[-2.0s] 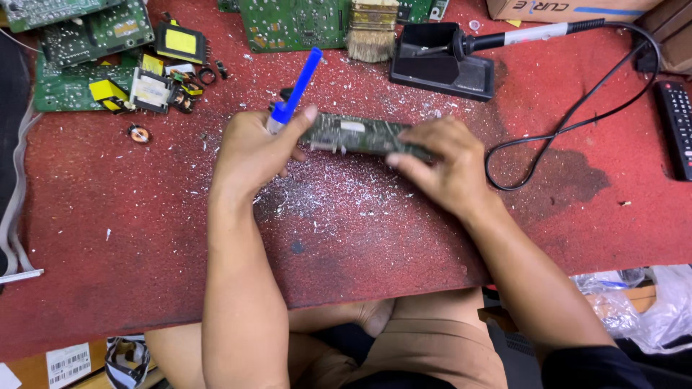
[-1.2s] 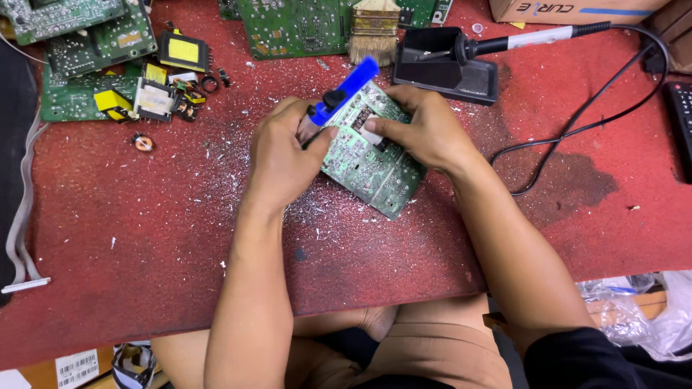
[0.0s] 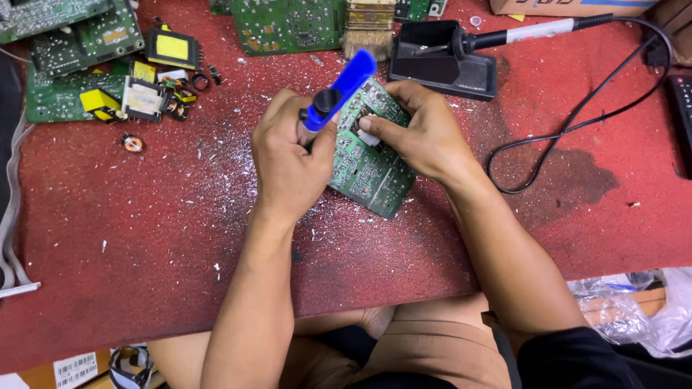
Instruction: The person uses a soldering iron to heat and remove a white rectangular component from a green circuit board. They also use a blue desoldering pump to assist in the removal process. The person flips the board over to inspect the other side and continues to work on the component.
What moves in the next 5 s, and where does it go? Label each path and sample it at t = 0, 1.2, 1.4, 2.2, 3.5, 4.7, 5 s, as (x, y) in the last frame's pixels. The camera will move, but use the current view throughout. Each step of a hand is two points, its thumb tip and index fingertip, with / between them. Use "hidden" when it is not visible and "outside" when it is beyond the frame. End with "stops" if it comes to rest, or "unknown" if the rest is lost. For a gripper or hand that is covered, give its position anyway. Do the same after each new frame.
green circuit board with white component: (368, 149) (384, 134) (375, 137) (369, 124) (365, 136) (371, 134) (372, 132)
blue and silver desoldering pump: (328, 104) (322, 122) (333, 118) (359, 132) (242, 128) stops
soldering iron with white handle: (519, 35) (519, 35) (519, 35) (519, 35) (519, 35) (534, 28) (620, 31)
left hand: (330, 114)/(324, 117) (342, 131)/(331, 102) (332, 126)/(321, 114) (350, 139)/(328, 111) (352, 120)/(318, 90) (358, 125)/(332, 101) (359, 126)/(334, 100)
right hand: (355, 125)/(366, 99) (416, 99)/(427, 79) (389, 113)/(412, 65) (372, 127)/(409, 58) (395, 96)/(402, 71) (532, 15)/(528, 28) (624, 9)/(613, 23)

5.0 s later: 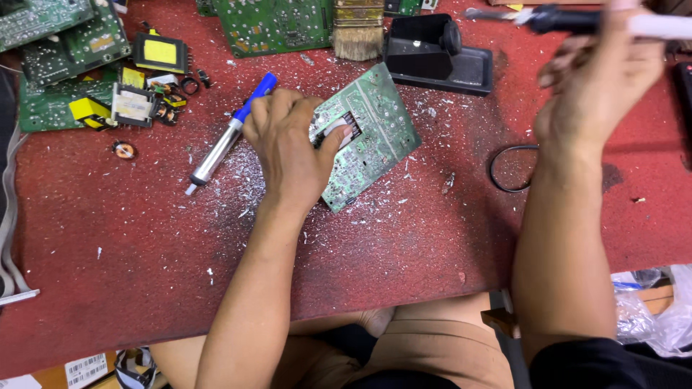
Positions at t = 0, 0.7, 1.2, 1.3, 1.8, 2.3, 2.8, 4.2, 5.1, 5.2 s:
green circuit board with white component: (361, 134) (366, 137) (366, 137) (366, 137) (367, 140) (367, 143) stops
soldering iron with white handle: (616, 24) (490, 87) (483, 90) (482, 90) (478, 95) (478, 96) (474, 99) (471, 106) (487, 100) (485, 100)
right hand: (621, 1)/(610, 15) (467, 77)/(470, 85) (460, 79)/(464, 85) (459, 79)/(465, 86) (449, 88)/(460, 91) (443, 91)/(459, 92) (437, 95)/(455, 96) (434, 104)/(446, 103) (456, 92)/(466, 98) (456, 92)/(465, 100)

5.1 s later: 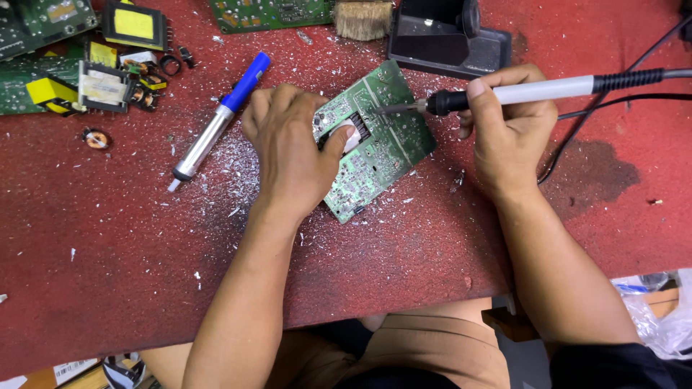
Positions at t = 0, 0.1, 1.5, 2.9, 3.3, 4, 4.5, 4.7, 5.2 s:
green circuit board with white component: (371, 140) (370, 140) (370, 140) (370, 139) (371, 140) (370, 140) (372, 139) (372, 140) (316, 99)
soldering iron with white handle: (514, 94) (512, 94) (500, 109) (507, 106) (502, 117) (482, 140) (529, 106) (540, 92) (503, 108)
left hand: (352, 129)/(324, 101) (352, 128)/(323, 102) (357, 140)/(325, 102) (355, 140)/(325, 101) (356, 139)/(327, 99) (355, 139)/(325, 100) (354, 138)/(327, 101) (361, 134)/(326, 103) (276, 88)/(273, 81)
right hand: (474, 81)/(484, 88) (473, 82)/(483, 91) (449, 101)/(466, 101) (466, 93)/(475, 103) (453, 110)/(460, 107) (434, 131)/(440, 120) (485, 88)/(492, 96) (507, 73)/(507, 82) (469, 99)/(474, 76)

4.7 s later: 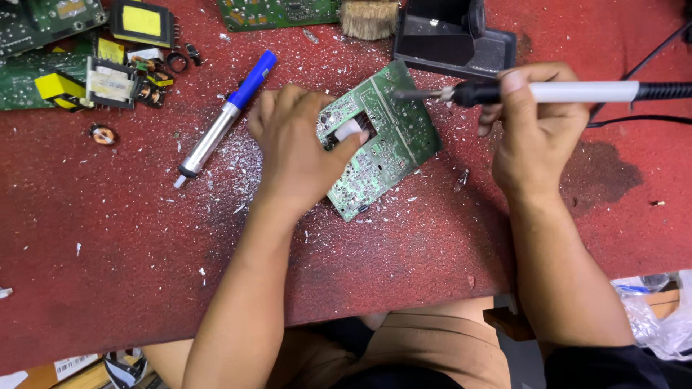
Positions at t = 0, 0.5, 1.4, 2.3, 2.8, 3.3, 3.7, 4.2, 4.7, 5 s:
green circuit board with white component: (377, 138) (322, 96) (373, 79) (369, 141) (332, 141) (328, 142) (327, 141) (331, 143) stops
soldering iron with white handle: (546, 92) (509, 107) (500, 102) (505, 103) (448, 133) (506, 107) (499, 113) (493, 114) (501, 113) (502, 116)
left hand: (366, 132)/(332, 101) (283, 85)/(280, 78) (378, 128)/(380, 114) (366, 141)/(325, 128) (349, 144)/(292, 86) (346, 137)/(288, 92) (350, 149)/(291, 88) (347, 150)/(297, 91) (351, 150)/(303, 94) (349, 151)/(296, 97)
right hand: (514, 73)/(514, 81) (475, 98)/(480, 75) (440, 102)/(489, 56) (441, 110)/(499, 61) (426, 121)/(427, 91) (469, 101)/(454, 95) (461, 104)/(449, 100) (456, 107)/(444, 103) (464, 105)/(451, 104) (465, 109)/(454, 106)

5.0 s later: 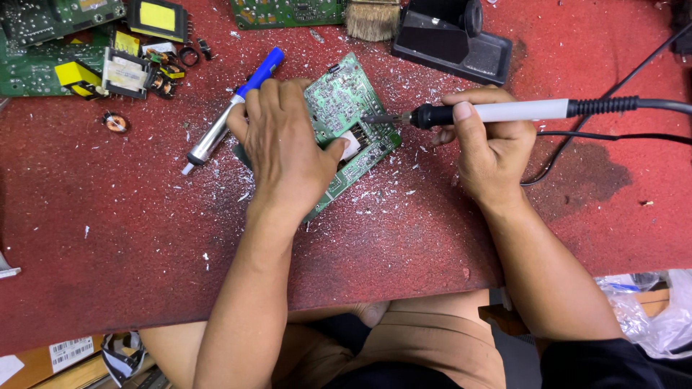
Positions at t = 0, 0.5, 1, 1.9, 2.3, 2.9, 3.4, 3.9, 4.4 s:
soldering iron with white handle: (496, 111) (495, 114) (493, 114) (488, 122) (487, 125) (495, 148) (495, 153) (492, 154) (489, 162)
left hand: (351, 144)/(302, 91) (349, 144)/(301, 91) (350, 144)/(302, 94) (352, 143)/(311, 94) (353, 142)/(310, 93) (350, 143)/(303, 94) (353, 142)/(305, 97) (354, 141)/(309, 93) (358, 144)/(316, 97)
right hand: (462, 104)/(451, 101) (461, 104)/(451, 102) (455, 107)/(447, 103) (437, 119)/(438, 109) (436, 123)/(435, 110) (451, 138)/(453, 119) (456, 140)/(456, 128) (453, 141)/(452, 131) (447, 155)/(444, 140)

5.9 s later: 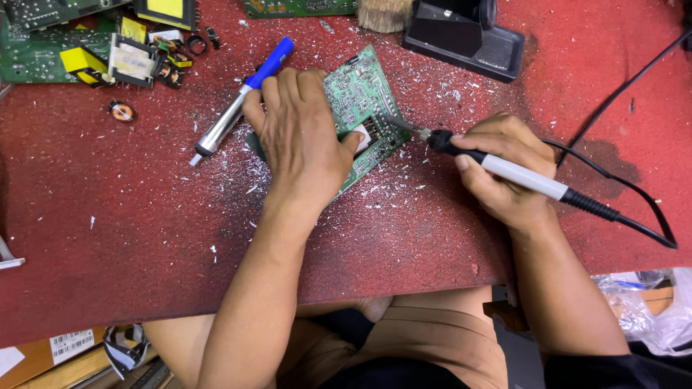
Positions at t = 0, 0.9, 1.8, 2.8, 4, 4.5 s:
soldering iron with white handle: (502, 168) (485, 178) (508, 157) (499, 157) (497, 159) (495, 167)
right hand: (460, 153)/(457, 140) (442, 165)/(443, 146) (465, 140)/(465, 129) (454, 144)/(454, 131) (450, 150)/(451, 134) (448, 156)/(449, 139)

